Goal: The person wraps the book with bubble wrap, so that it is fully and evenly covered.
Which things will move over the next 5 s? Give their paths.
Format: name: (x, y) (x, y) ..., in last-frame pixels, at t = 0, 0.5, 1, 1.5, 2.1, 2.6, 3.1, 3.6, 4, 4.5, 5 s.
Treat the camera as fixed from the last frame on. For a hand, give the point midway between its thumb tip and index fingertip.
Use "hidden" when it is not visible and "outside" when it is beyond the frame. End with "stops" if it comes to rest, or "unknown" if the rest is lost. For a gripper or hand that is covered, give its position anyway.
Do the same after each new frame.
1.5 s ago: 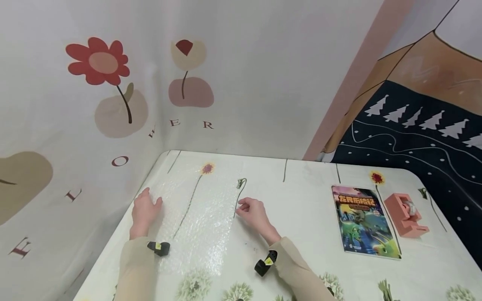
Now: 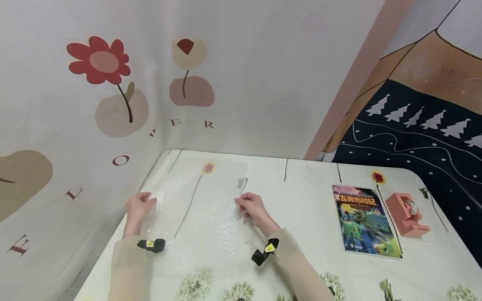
clear bubble wrap sheet: (196, 212) (209, 209) (235, 211) (260, 218) (270, 224) (274, 224) (274, 223) (275, 225) stops
left hand: (144, 198) (158, 188) (184, 183) (204, 193) (214, 214) (219, 224) (217, 222) (219, 222) (222, 217) (218, 222) (218, 224)
right hand: (230, 201) (248, 197) (275, 200) (301, 200) (307, 197) (307, 195) (308, 208) (317, 225) (321, 218) stops

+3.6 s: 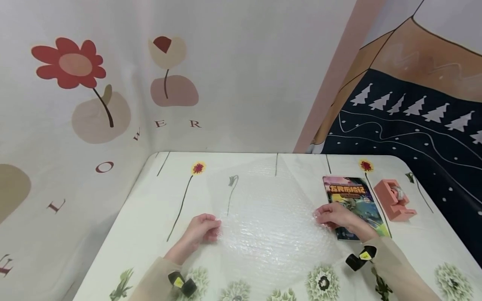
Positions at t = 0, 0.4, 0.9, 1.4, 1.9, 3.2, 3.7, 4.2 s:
left hand: (212, 222) (214, 217) (211, 222) (211, 225) (213, 217) (303, 194) (323, 201) (331, 207)
right hand: (309, 217) (312, 210) (310, 209) (310, 211) (319, 205) (365, 211) (372, 218) (372, 218)

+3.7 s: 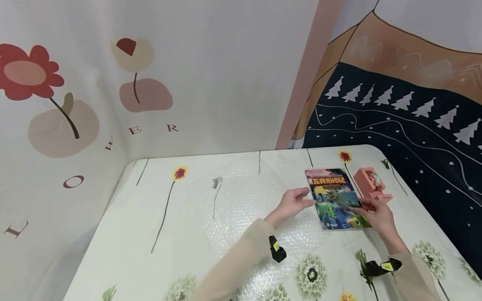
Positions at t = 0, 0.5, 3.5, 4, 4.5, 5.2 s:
colorful paperback book: (337, 198) (337, 198) (339, 181) (312, 177) (285, 178) (252, 195)
left hand: (306, 195) (314, 200) (305, 180) (279, 175) (252, 177) (222, 196)

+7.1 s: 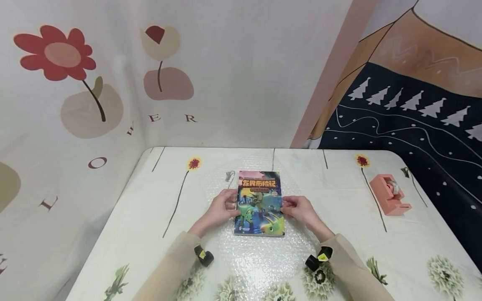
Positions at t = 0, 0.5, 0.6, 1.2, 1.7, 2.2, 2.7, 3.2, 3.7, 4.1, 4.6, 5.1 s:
clear bubble wrap sheet: (264, 226) (264, 226) (264, 226) (264, 226) (263, 223) (263, 219) (262, 209) stops
right hand: (276, 205) (263, 233) (260, 243) (255, 280) (256, 280) (258, 256) (258, 221) (258, 205) (257, 204) (256, 205) (257, 204) (267, 185)

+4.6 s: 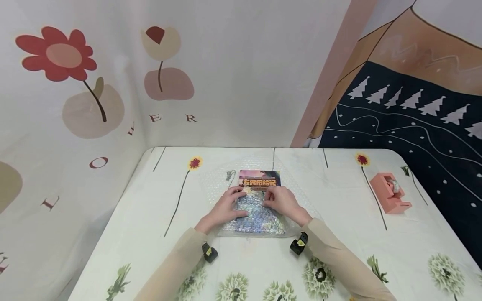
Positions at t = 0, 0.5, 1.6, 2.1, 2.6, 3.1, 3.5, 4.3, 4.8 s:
left hand: (241, 203) (241, 204) (242, 204) (242, 204) (242, 205) (242, 205) (241, 207) (244, 198) (246, 193)
right hand: (258, 203) (267, 184) (267, 154) (266, 154) (262, 163) (259, 180) (261, 187) (261, 198) (262, 198)

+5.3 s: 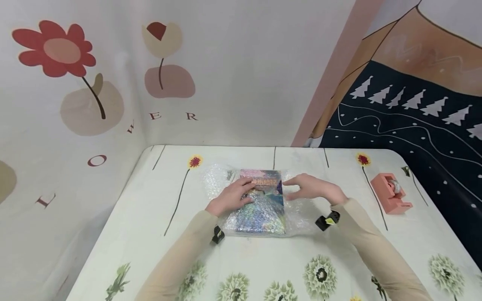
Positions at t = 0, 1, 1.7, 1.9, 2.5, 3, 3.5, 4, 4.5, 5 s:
clear bubble wrap sheet: (261, 204) (262, 205) (252, 203) stops
right hand: (278, 192) (318, 219) (267, 204) (261, 204) (257, 209) (254, 218) (256, 216) (259, 201) stops

